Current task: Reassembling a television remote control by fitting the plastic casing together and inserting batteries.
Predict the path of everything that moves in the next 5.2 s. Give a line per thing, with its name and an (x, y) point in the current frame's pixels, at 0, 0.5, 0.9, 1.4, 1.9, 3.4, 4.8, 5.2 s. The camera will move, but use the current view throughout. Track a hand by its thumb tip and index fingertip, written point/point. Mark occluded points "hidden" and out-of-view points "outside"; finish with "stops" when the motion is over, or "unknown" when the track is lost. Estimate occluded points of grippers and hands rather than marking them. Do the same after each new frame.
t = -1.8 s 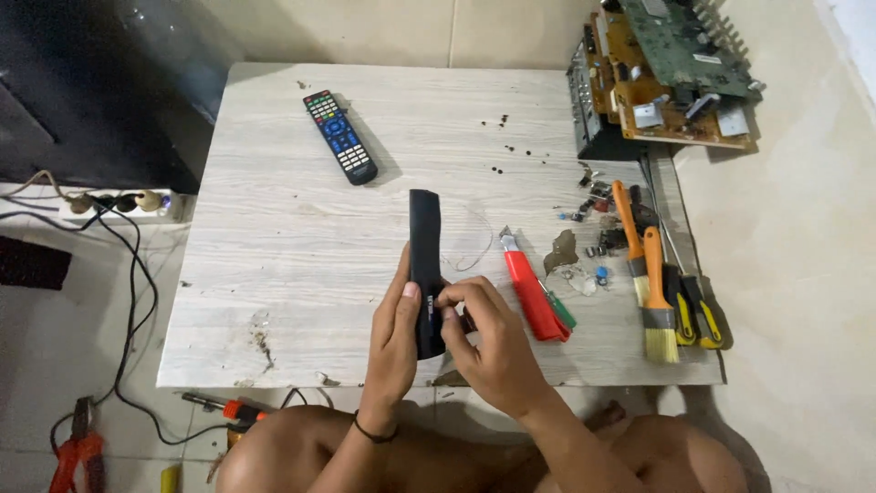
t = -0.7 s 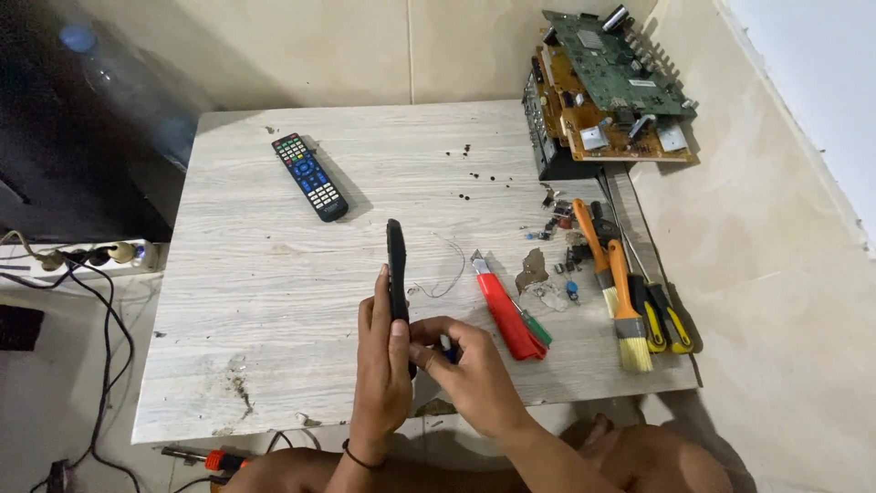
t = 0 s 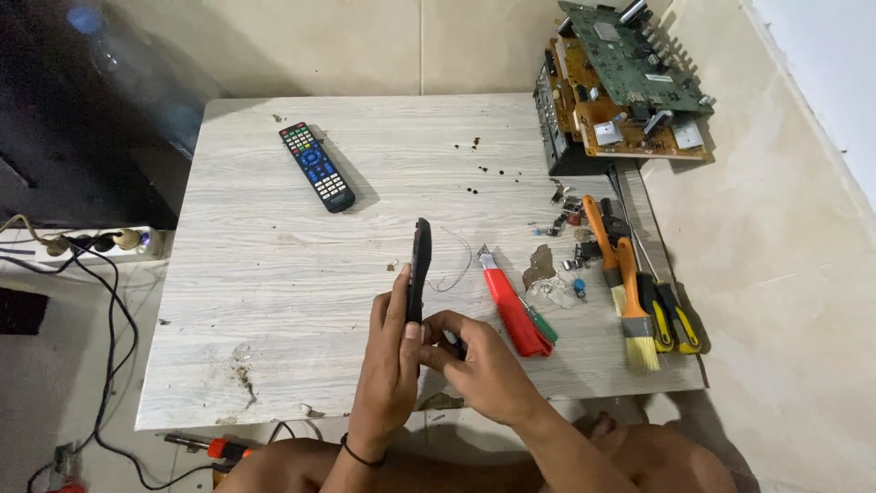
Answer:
black remote control with grey buttons: (418, 288) (417, 291) (375, 293) (369, 300) (359, 300) (385, 299) stops
red utility knife: (511, 305) (511, 305) (511, 305) (511, 305) (511, 305) (446, 338) (451, 342) (456, 353)
blue and white battery: hidden hidden (453, 314) (434, 316) (417, 317) stops
blue and white battery: (454, 342) (453, 339) (441, 336) (427, 331) (415, 328) (424, 322) stops
left hand: (413, 324)/(409, 270) (412, 324)/(407, 269) (404, 314)/(367, 265) (363, 301)/(362, 267) (349, 298)/(350, 268) (403, 314)/(366, 263) (412, 318)/(363, 264) (414, 321)/(366, 264)
right hand: (417, 354)/(420, 348) (417, 353)/(421, 349) (456, 333)/(450, 324) (446, 336)/(428, 320) (437, 320)/(424, 308) (437, 342)/(428, 296) (439, 348)/(432, 292) (445, 350)/(435, 296)

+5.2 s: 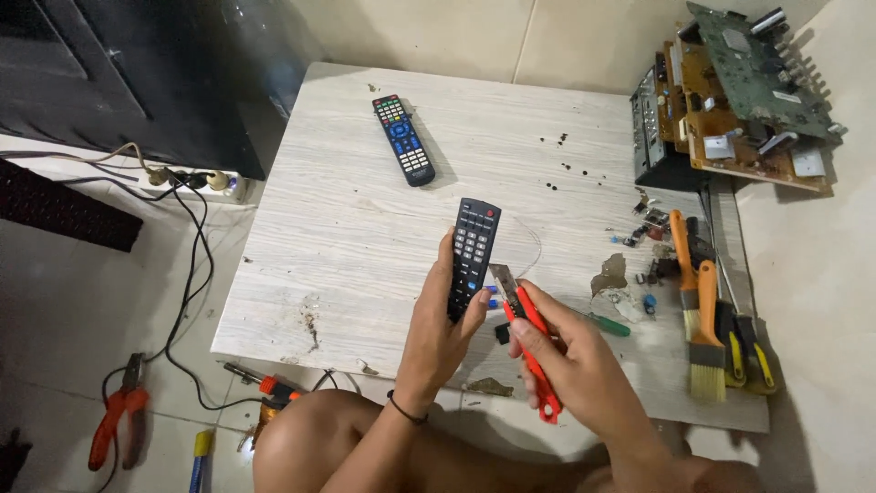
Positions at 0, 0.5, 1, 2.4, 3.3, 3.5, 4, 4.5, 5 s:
black remote control with grey buttons: (468, 271) (473, 272) (474, 274) (466, 275) (471, 272) (473, 272) (456, 268) (446, 261) (445, 270)
red utility knife: (528, 336) (536, 322) (535, 332) (522, 350) (532, 325) (545, 340) (609, 275) (638, 304) (638, 304)
left hand: (488, 298)/(450, 234) (491, 297)/(459, 232) (488, 292)/(463, 234) (472, 282)/(452, 236) (494, 297)/(460, 234) (487, 298)/(464, 236) (474, 280)/(447, 227) (463, 274)/(435, 222) (439, 268)/(434, 230)
right hand: (516, 331)/(511, 277) (519, 330)/(522, 280) (517, 332)/(516, 280) (505, 334)/(501, 278) (513, 334)/(514, 283) (520, 336)/(510, 283) (600, 288)/(608, 244) (654, 297)/(654, 272) (591, 331)/(589, 311)

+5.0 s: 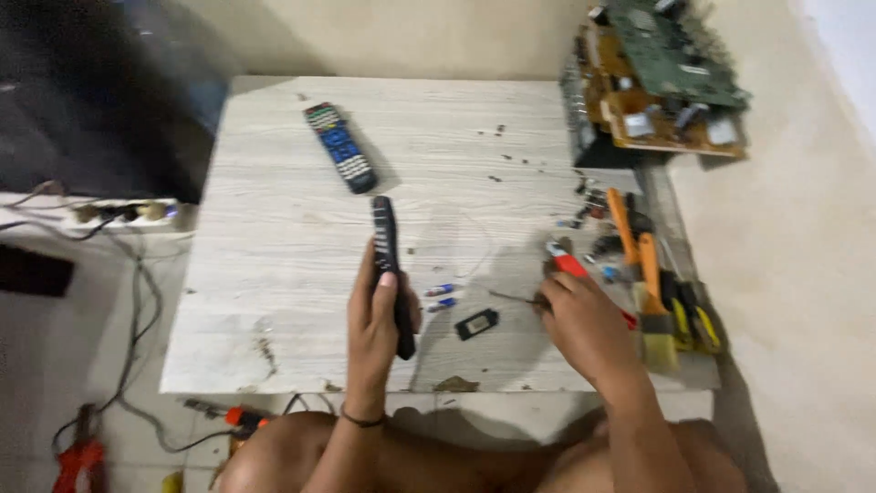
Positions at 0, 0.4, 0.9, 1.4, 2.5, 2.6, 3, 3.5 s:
black remote control with grey buttons: (391, 275) (413, 277) (420, 280) (419, 281) (395, 275) stops
green-handled screwdriver: (531, 301) (470, 292) (467, 308) (466, 313) (443, 341) stops
left hand: (384, 275)/(377, 237) (409, 280)/(402, 241) (421, 285)/(407, 245) (422, 285)/(406, 246) (402, 279)/(379, 239) (403, 279)/(382, 238) (403, 278)/(380, 239) (399, 280)/(377, 243)
right hand: (544, 316)/(541, 297) (476, 317)/(458, 277) (470, 328)/(448, 286) (467, 333)/(445, 290) (462, 363)/(432, 332) (463, 365)/(436, 331) (464, 371)/(439, 328) (470, 369)/(436, 326)

